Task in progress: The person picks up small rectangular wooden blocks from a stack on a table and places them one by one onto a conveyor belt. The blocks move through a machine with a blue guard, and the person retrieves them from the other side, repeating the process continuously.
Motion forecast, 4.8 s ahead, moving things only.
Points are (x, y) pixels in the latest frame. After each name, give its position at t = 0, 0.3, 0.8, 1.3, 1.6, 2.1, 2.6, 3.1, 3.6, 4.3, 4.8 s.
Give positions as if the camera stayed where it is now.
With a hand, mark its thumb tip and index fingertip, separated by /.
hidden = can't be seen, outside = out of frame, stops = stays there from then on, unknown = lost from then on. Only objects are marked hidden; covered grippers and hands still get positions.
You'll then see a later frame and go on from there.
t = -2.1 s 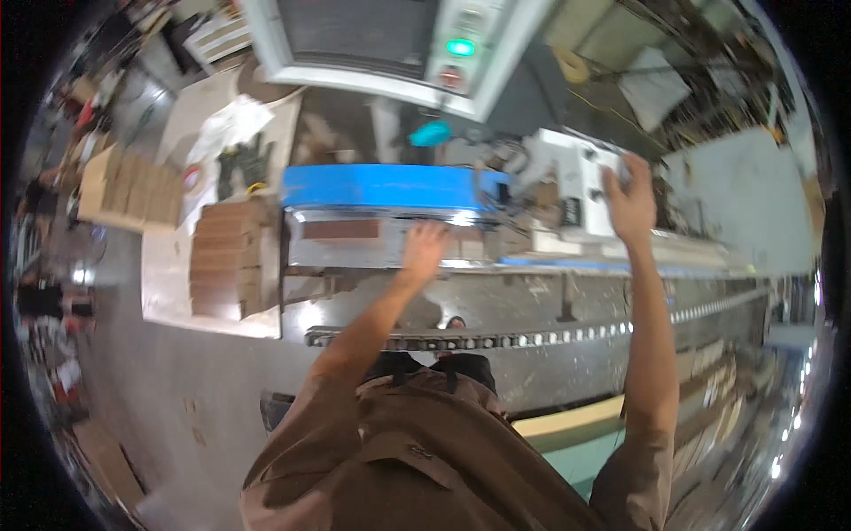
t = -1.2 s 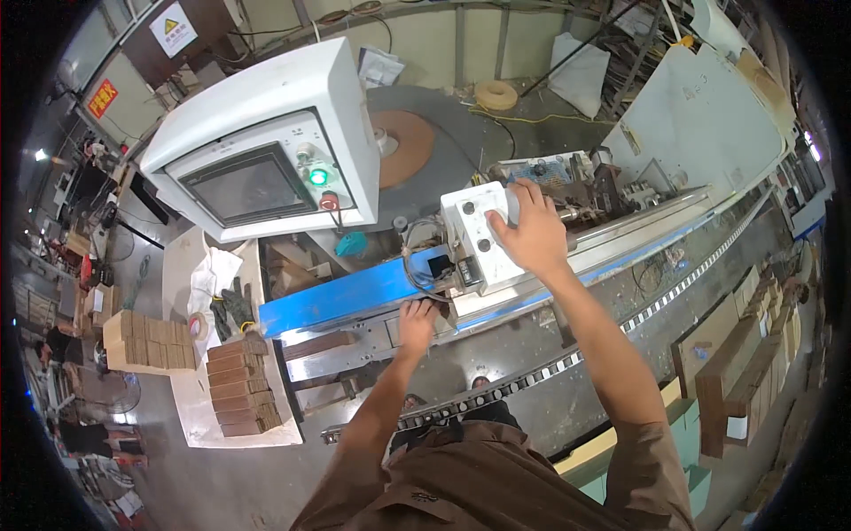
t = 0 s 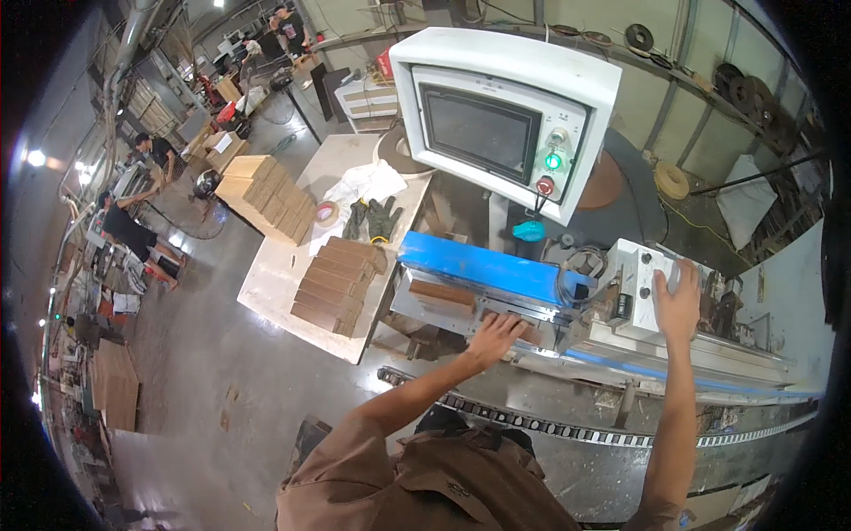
brown wooden block: (511, 329) (531, 317) (525, 321) (562, 322) hidden hidden hidden hidden hidden hidden hidden
brown wooden block: (441, 293) (441, 293) (441, 293) (441, 293) (441, 293) (442, 293) (505, 327) (530, 315) (539, 323) hidden hidden
left hand: (508, 337)/(523, 320) (528, 326)/(540, 315) (518, 332)/(535, 318) (555, 332)/(563, 323) (534, 328)/(538, 317) (465, 310)/(468, 287) (511, 339)/(530, 322) (520, 325)/(535, 316) (526, 336)/(547, 326) (483, 317)/(480, 296) (450, 309)/(451, 283)
right hand: (662, 274)/(681, 262) (662, 276)/(681, 263) (662, 281)/(681, 266) (657, 277)/(680, 264) (643, 290)/(673, 264) (644, 282)/(677, 264) (642, 287)/(676, 266) (638, 287)/(674, 268) (641, 294)/(676, 269) (649, 289)/(679, 268) (654, 281)/(682, 262)

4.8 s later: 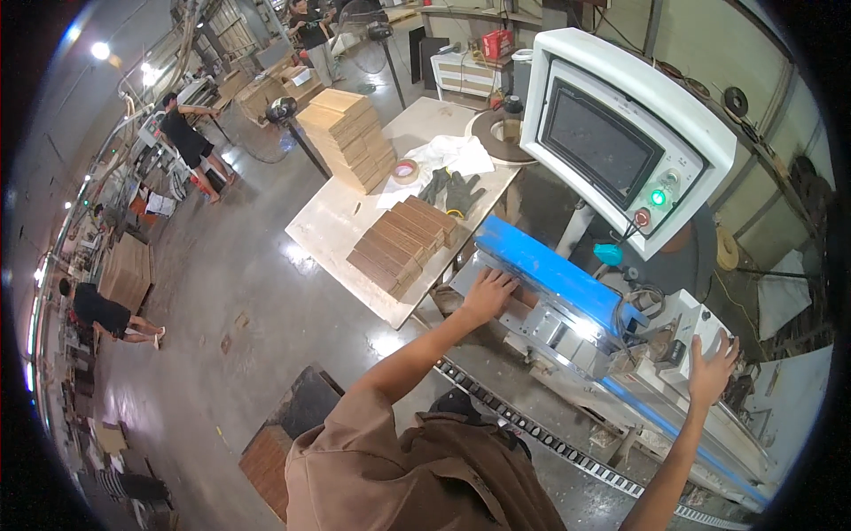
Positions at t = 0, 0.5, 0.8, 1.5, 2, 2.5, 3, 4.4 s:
brown wooden block: (511, 288) (558, 333) (568, 330) (570, 333) (599, 350) hidden hidden hidden
brown wooden block: hidden (508, 289) (508, 289) (508, 289) (508, 289) (508, 289) (507, 286) (578, 341)
left hand: (506, 303)/(516, 279) (559, 346)/(570, 335) (561, 337)/(575, 327) (563, 341)/(578, 333) (592, 357)/(600, 352) (547, 336)/(557, 324) (502, 299)/(516, 281) (564, 344)/(582, 338)

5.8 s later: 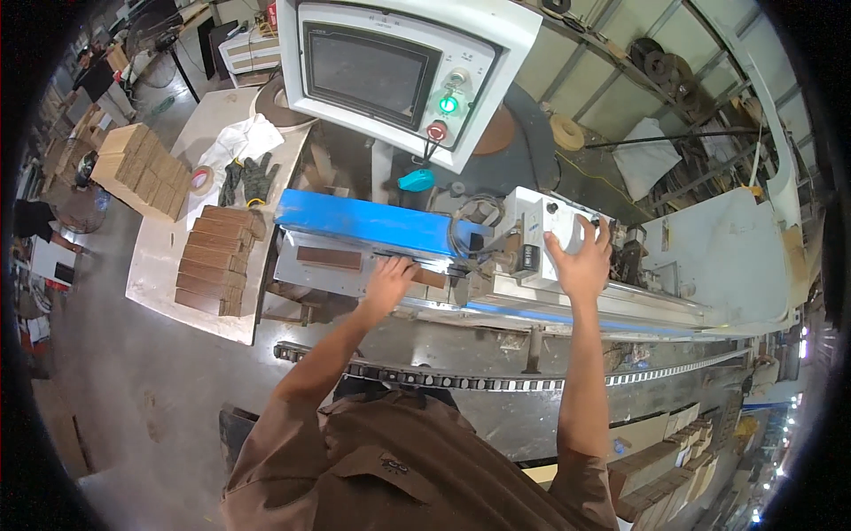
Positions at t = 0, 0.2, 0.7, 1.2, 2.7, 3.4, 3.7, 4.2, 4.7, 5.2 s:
brown wooden block: (415, 273) (423, 272) (430, 277) (449, 270) hidden hidden hidden hidden hidden hidden
brown wooden block: (328, 258) (328, 258) (328, 258) (328, 258) (406, 268) (424, 273) (450, 276) hidden hidden hidden
brown wooden block: hidden hidden hidden hidden (329, 259) (329, 259) (329, 259) (329, 259) (346, 257) (420, 268)
left hand: (407, 279)/(414, 266) (414, 278)/(426, 269) (418, 284)/(434, 274) (446, 277)/(453, 270) (413, 278)/(419, 260) (408, 282)/(424, 271) (439, 285)/(451, 275) (360, 268)/(360, 257) (347, 269)/(349, 251) (405, 278)/(421, 263)
right hand: (547, 237)/(583, 218) (547, 240)/(583, 220) (551, 244)/(583, 221) (557, 234)/(586, 217) (567, 230)/(590, 214) (550, 244)/(584, 223) (547, 241)/(582, 222) (548, 241)/(583, 223) (542, 238)/(579, 221) (540, 238)/(578, 220)

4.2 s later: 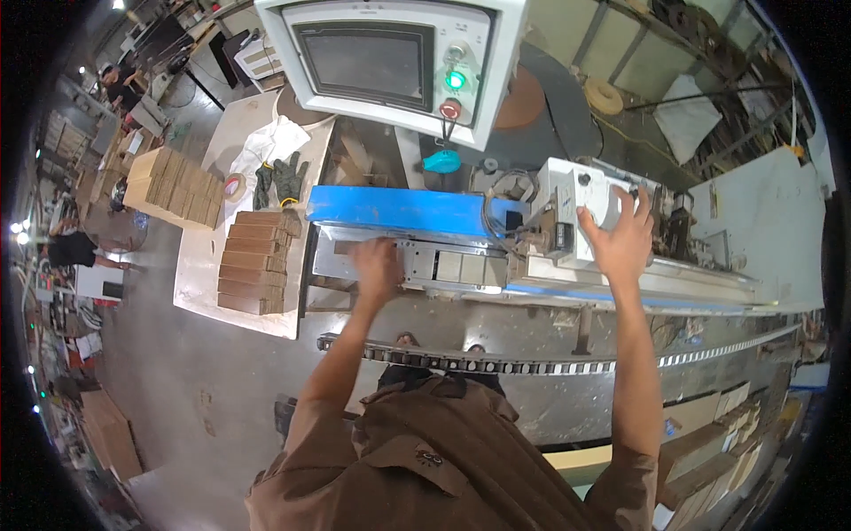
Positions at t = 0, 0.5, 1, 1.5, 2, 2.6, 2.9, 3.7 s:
brown wooden block: (359, 250) (380, 246) (457, 250) (460, 251) (482, 253) hidden hidden hidden
left hand: (397, 255)/(396, 244) (383, 258)/(384, 239) (444, 261)/(459, 244) (441, 268)/(461, 249) (478, 257)/(481, 246) (378, 375)/(376, 372) (389, 413)/(383, 412) (375, 408)/(378, 408)
right hand: (583, 212)/(620, 189) (577, 210)/(615, 187) (574, 210)/(614, 187) (571, 213)/(611, 191) (568, 206)/(607, 185) (578, 213)/(617, 190) (504, 380)/(508, 376) (484, 402)/(486, 401)

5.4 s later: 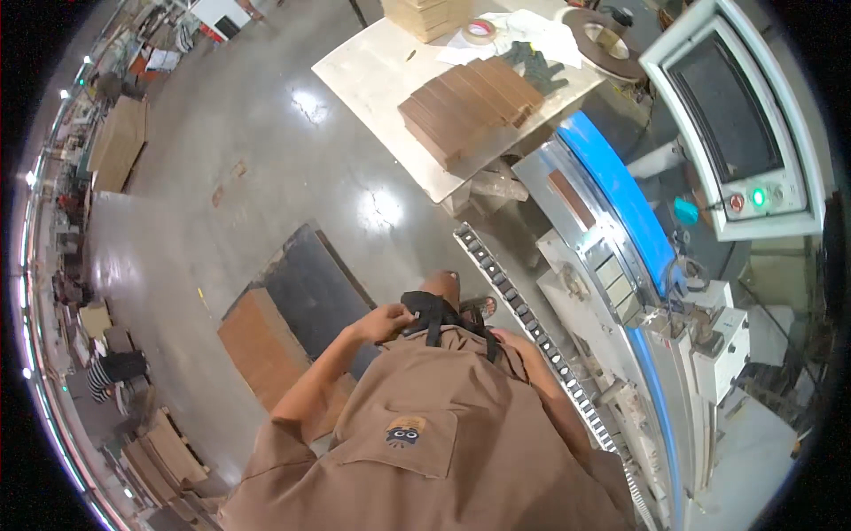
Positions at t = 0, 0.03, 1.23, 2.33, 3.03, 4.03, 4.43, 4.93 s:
stack of brown wooden blocks: (423, 138) (423, 138) (423, 138) (406, 145) (409, 167) (558, 185) (549, 185) (559, 182)
left hand: (412, 317)/(408, 326) (407, 316)/(404, 323) (421, 214)/(418, 210) (373, 121)/(379, 127) (365, 148)/(380, 150) (535, 151)/(534, 157) (535, 158)/(536, 160) (532, 151)/(533, 142)
right hand: (506, 331)/(490, 331) (498, 332)/(487, 334) (471, 325)/(472, 334) (430, 150)/(445, 164) (421, 166)/(439, 176) (599, 195)/(577, 199) (585, 196)/(581, 215) (620, 206)/(587, 208)

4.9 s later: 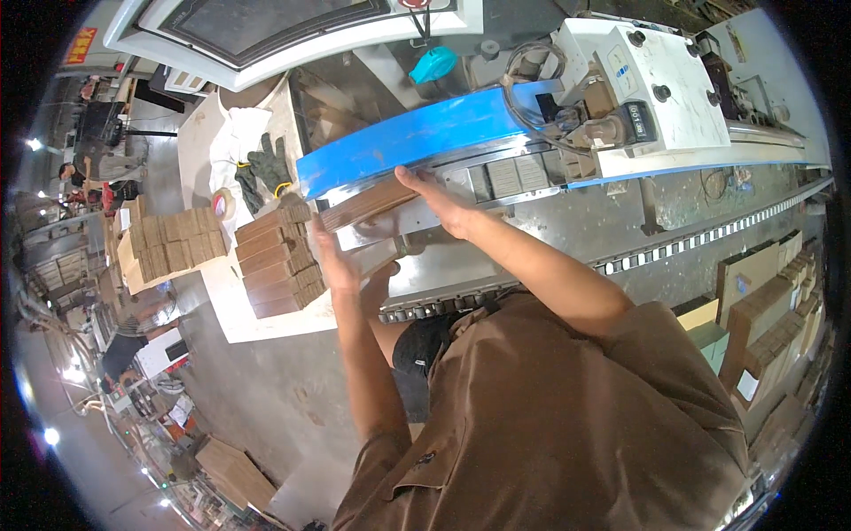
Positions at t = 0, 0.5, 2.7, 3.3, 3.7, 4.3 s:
stack of brown wooden blocks: (368, 204) (393, 198) (383, 199) stops
brown wooden block: hidden hidden (362, 214) (354, 205) (486, 200) (493, 163)
left hand: (324, 236)/(322, 217) (388, 220)/(371, 191) (338, 259)/(319, 247) (358, 224)/(341, 192) (476, 216)/(474, 188) (482, 178)/(498, 160)
right hand: (396, 173)/(411, 174) (553, 268)/(545, 214) (661, 47)/(677, 38) (665, 67)/(689, 47) stops

